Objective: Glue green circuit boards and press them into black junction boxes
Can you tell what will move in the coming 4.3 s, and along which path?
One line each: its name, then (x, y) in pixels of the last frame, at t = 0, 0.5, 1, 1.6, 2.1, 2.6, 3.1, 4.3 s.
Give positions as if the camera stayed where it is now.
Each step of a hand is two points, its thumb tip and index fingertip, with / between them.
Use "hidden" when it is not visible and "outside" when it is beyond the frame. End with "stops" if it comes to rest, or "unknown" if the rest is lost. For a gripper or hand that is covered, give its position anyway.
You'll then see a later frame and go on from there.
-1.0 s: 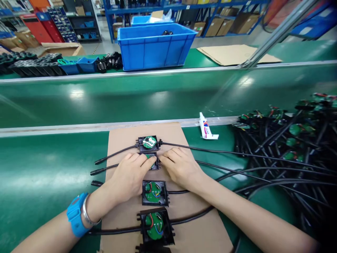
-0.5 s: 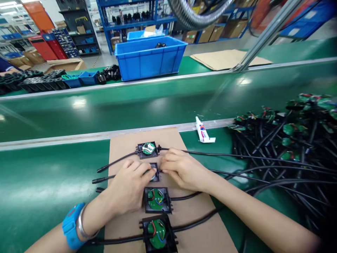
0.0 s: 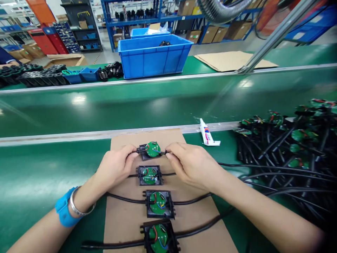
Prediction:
black junction box with wired board: (151, 150) (149, 152) (148, 151) (150, 160) (150, 159) (153, 159) stops
left hand: (134, 153)/(136, 154) (139, 151)/(138, 152) (138, 154)/(139, 157) (135, 164)/(137, 167) (133, 171)/(144, 157) (149, 168)/(153, 167) (147, 169)/(151, 170) (146, 167)/(154, 158)
right hand: (168, 154)/(166, 154) (160, 149)/(162, 153) (157, 153)/(152, 155) (159, 165)/(153, 162) (158, 167)/(153, 162) (171, 168)/(162, 160) (164, 159)/(163, 162) (164, 158)/(159, 160)

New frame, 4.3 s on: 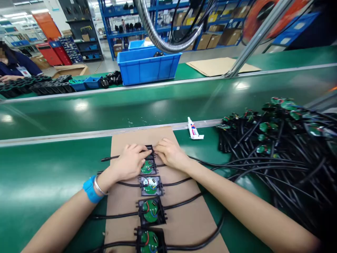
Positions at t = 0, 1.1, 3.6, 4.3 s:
black junction box with wired board: (147, 151) (140, 155) hidden hidden
left hand: (142, 156)/(149, 149) (128, 176)/(137, 171) outside outside
right hand: (156, 149)/(153, 152) (136, 175)/(139, 175) (62, 205)/(55, 194) outside

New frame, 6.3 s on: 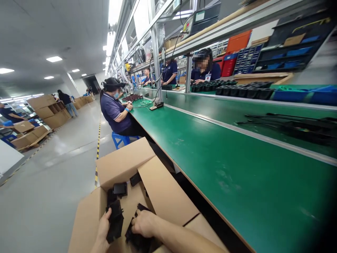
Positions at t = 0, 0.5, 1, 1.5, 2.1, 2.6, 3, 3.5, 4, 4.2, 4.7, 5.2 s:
left hand: (113, 208)/(117, 209) (133, 186)/(134, 183) outside unknown
right hand: (141, 233)/(138, 236) (181, 218)/(173, 220) unknown

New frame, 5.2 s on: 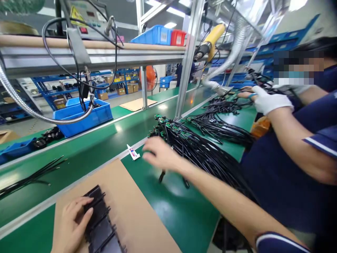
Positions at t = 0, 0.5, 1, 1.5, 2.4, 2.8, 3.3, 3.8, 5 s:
black junction box: (94, 196) (91, 197) (89, 199) (87, 200) stops
bundle of cabled circuit boards: hidden (168, 126) (79, 212) hidden hidden outside outside outside hidden
left hand: (91, 209)/(92, 202) (120, 192)/(117, 165) outside/(57, 232) unknown
right hand: (144, 161)/(144, 155) (180, 145)/(182, 133) outside/(159, 186) unknown

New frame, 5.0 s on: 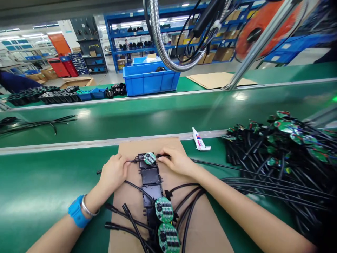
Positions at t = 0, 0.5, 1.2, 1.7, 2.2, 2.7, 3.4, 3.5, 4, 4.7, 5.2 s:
round green circuit board with cables: (164, 209) (161, 199) (156, 184) (153, 175) stops
round green circuit board with cables: (169, 238) (169, 238) (169, 238) (169, 240) (169, 243) (156, 194) stops
round green circuit board with cables: hidden hidden hidden hidden hidden outside outside outside (160, 222) (159, 227) (159, 227)
right hand: (161, 156)/(162, 157) (177, 213)/(170, 201) (172, 182)/(170, 178) (167, 233)/(168, 216) outside/(168, 241) (177, 189)/(179, 195) outside outside (177, 220)/(178, 218) outside (194, 196)/(192, 196)

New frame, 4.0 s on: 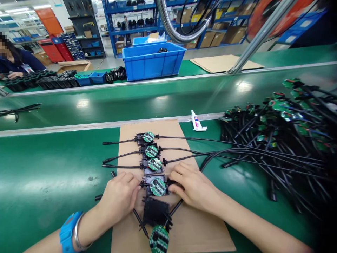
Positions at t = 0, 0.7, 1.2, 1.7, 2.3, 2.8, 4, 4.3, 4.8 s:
white glue tube: (196, 122) (196, 122) (196, 122) (178, 121) (152, 130) (150, 132) (167, 124) (164, 130) (157, 130)
round green circuit board with cables: (159, 239) (158, 217) (152, 217) (153, 208) (153, 208) (153, 208) hidden hidden hidden
left hand: (136, 185)/(137, 187) (130, 207)/(128, 212) (127, 203)/(127, 207) (156, 143)/(157, 141) (158, 132)/(156, 137) (155, 133)/(153, 141) (149, 145)/(153, 143) (148, 155)/(154, 148) (148, 156)/(153, 148)
right hand: (172, 185)/(173, 183) (188, 213)/(192, 224) (187, 165)/(186, 166) (171, 123)/(176, 120) (157, 131)/(160, 138) (155, 137)/(160, 136) (168, 121)/(166, 125) (160, 123)/(165, 128) (152, 124)/(155, 128)

